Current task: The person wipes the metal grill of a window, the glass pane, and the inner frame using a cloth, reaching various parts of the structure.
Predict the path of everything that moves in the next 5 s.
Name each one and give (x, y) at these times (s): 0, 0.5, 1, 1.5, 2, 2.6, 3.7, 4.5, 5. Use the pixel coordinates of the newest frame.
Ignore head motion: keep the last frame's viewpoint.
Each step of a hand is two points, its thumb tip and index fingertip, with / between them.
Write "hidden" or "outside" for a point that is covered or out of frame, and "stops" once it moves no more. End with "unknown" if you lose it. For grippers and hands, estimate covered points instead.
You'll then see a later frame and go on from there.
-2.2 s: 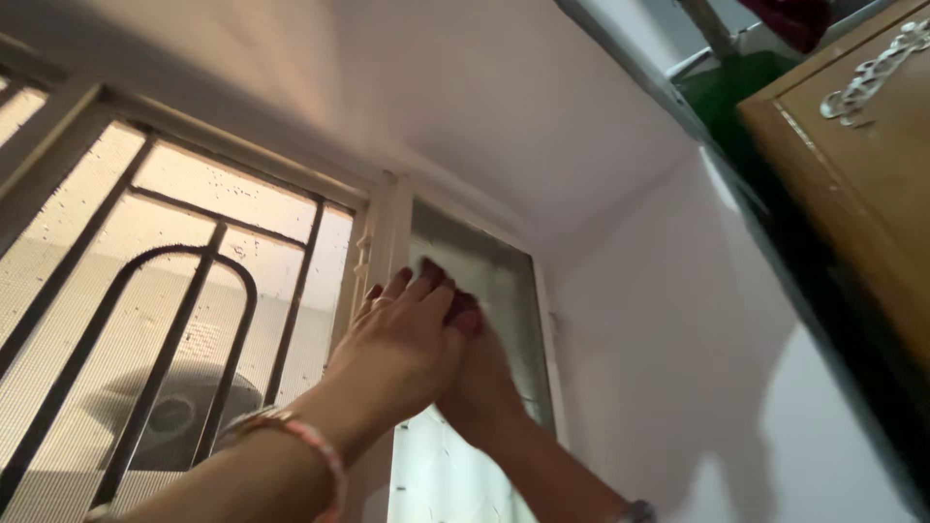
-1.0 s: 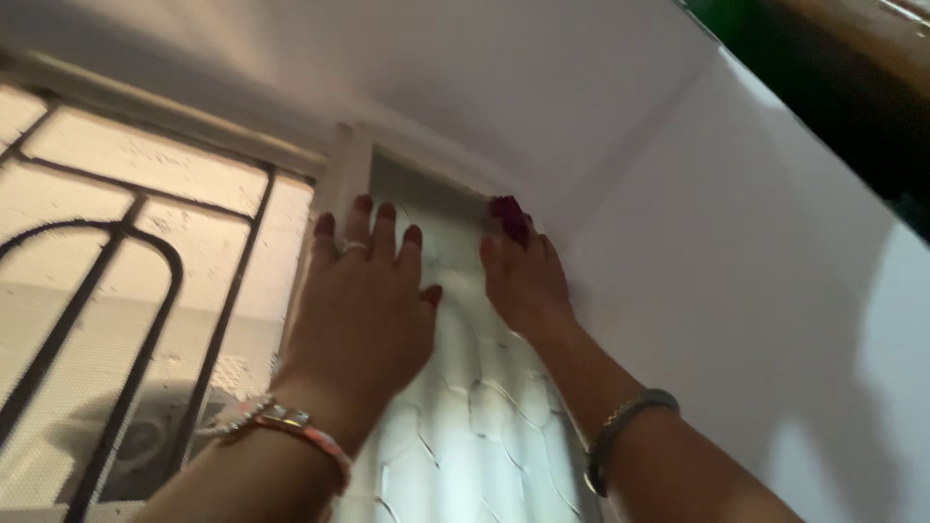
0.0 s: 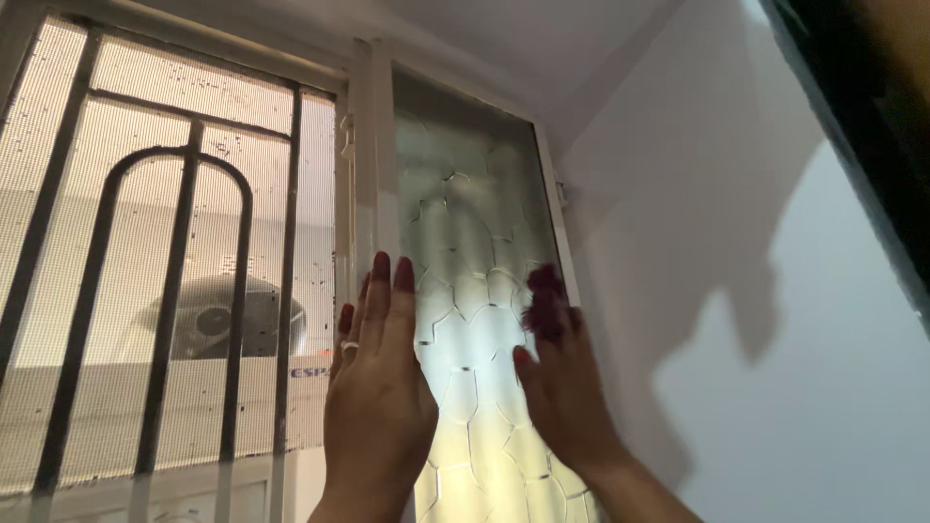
maroon cloth: (545, 302) (491, 438) (444, 511) (543, 469) outside outside outside outside (323, 270)
left hand: (406, 342)/(400, 259) (422, 392)/(390, 316) (427, 439)/(392, 354) outside/(395, 471) outside outside outside outside (257, 428)/(275, 319)
right hand: (513, 356)/(522, 319) (480, 506)/(487, 424) outside/(437, 513) outside/(517, 459) outside outside outside outside (340, 290)/(335, 242)

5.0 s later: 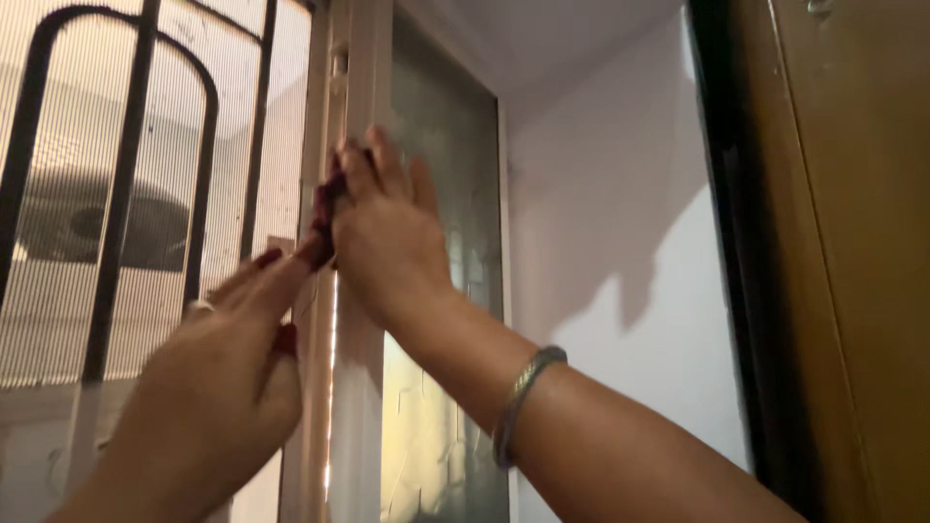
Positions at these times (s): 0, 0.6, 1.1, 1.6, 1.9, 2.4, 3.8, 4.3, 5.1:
maroon cloth: (328, 203) (329, 187) outside outside outside (334, 82) (334, 85) (336, 216) (332, 404)
left hand: (283, 341)/(304, 246) (317, 171)/(337, 130) (339, 149)/(344, 53) (331, 142)/(321, 53) (325, 134)/(319, 58) (316, 181)/(325, 119) (273, 224)/(279, 129) (297, 250)/(308, 181) (298, 480)/(296, 385)
right hand: (344, 225)/(343, 179) (349, 174)/(353, 146) (339, 21)/outside outside (342, 15)/outside (334, 125)/(343, 89) (327, 121)/(336, 77) (316, 261)/(337, 210) (327, 459)/(332, 388)

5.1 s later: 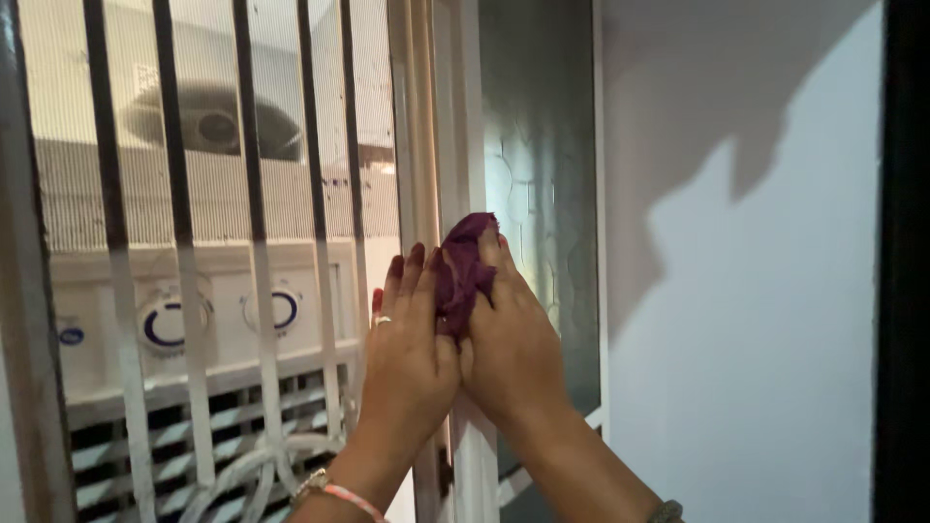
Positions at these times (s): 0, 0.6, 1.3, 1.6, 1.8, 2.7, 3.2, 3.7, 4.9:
maroon cloth: (462, 273) (477, 459) outside outside outside outside outside outside outside
left hand: (441, 334)/(430, 257) outside/(447, 468) outside outside outside outside outside outside unknown
right hand: (463, 318)/(462, 259) (483, 516)/(488, 480) outside outside outside outside outside outside outside

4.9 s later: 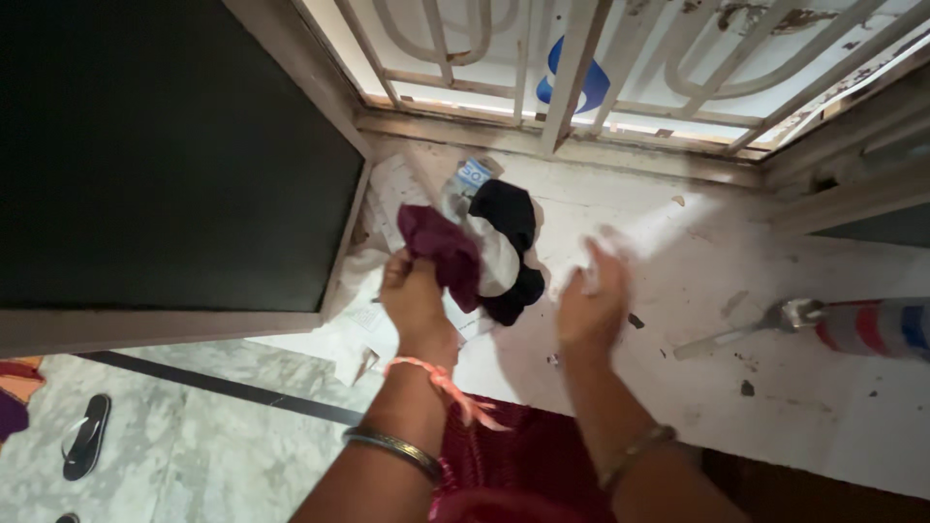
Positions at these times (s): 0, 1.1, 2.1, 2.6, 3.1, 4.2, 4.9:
maroon cloth: (443, 251) (576, 221) (482, 149) hidden hidden hidden hidden
spray can with blue cap: (879, 327) (901, 318) (572, 165) hidden hidden hidden hidden
left hand: (430, 257)/(429, 247) (552, 222)/(553, 215) (455, 156)/(456, 133) unknown
right hand: (576, 272)/(592, 244) (897, 304)/outside (589, 179)/(591, 100) unknown

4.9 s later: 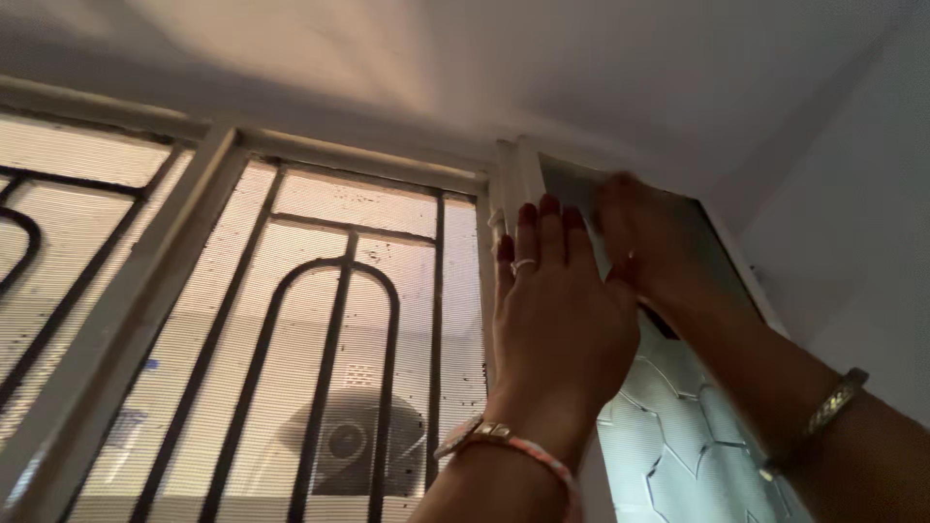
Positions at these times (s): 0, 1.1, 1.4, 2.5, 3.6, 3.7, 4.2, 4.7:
maroon cloth: (610, 203) (659, 400) (782, 504) outside outside outside outside hidden
white-framed textured glass window shutter: (668, 378) (668, 378) (668, 378) (668, 378) (668, 378) outside outside hidden
left hand: (615, 269)/(565, 217) (646, 444)/(563, 358) outside/(578, 492) unknown
right hand: (597, 224)/(596, 192) (676, 482)/(649, 390) outside/(779, 481) unknown

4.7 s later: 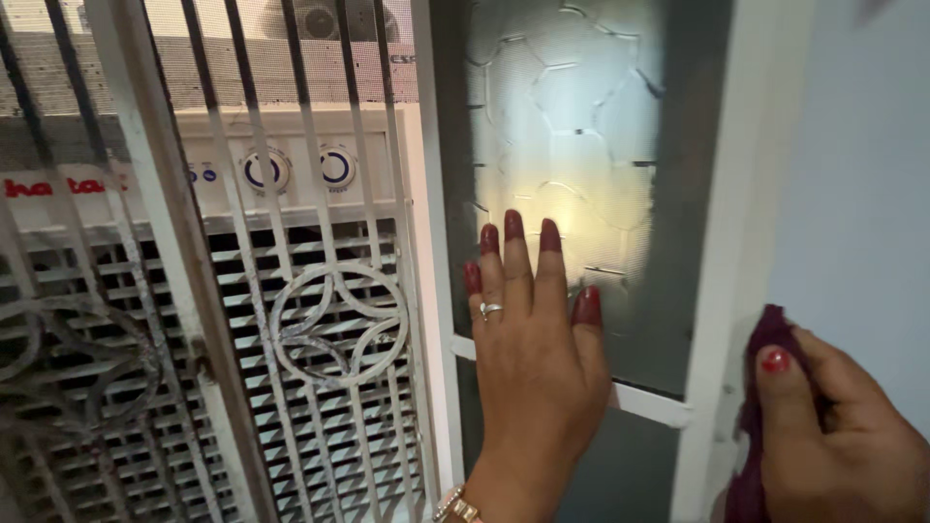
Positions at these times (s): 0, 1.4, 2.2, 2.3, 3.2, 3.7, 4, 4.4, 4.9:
maroon cloth: (763, 407) (500, 476) (521, 446) (525, 452) (912, 371) outside outside (765, 67) outside
white-framed textured glass window shutter: (574, 276) (313, 261) (313, 261) (313, 261) (313, 261) (313, 261) (313, 261) (313, 261) hidden
white-framed textured glass window shutter: hidden (558, 233) (568, 258) (567, 256) (710, 203) (806, 117) outside outside outside
left hand: (585, 297)/(540, 226) (399, 319)/(406, 206) (489, 299)/(467, 255) (492, 293)/(460, 247) (694, 266)/(690, 249) (894, 210)/(875, 232) (800, 52)/(797, 47) outside outside
right hand: (772, 352)/(767, 327) (503, 364)/(497, 344) (477, 363)/(493, 360) (483, 365)/(497, 361) (832, 369)/(835, 315) outside outside outside outside

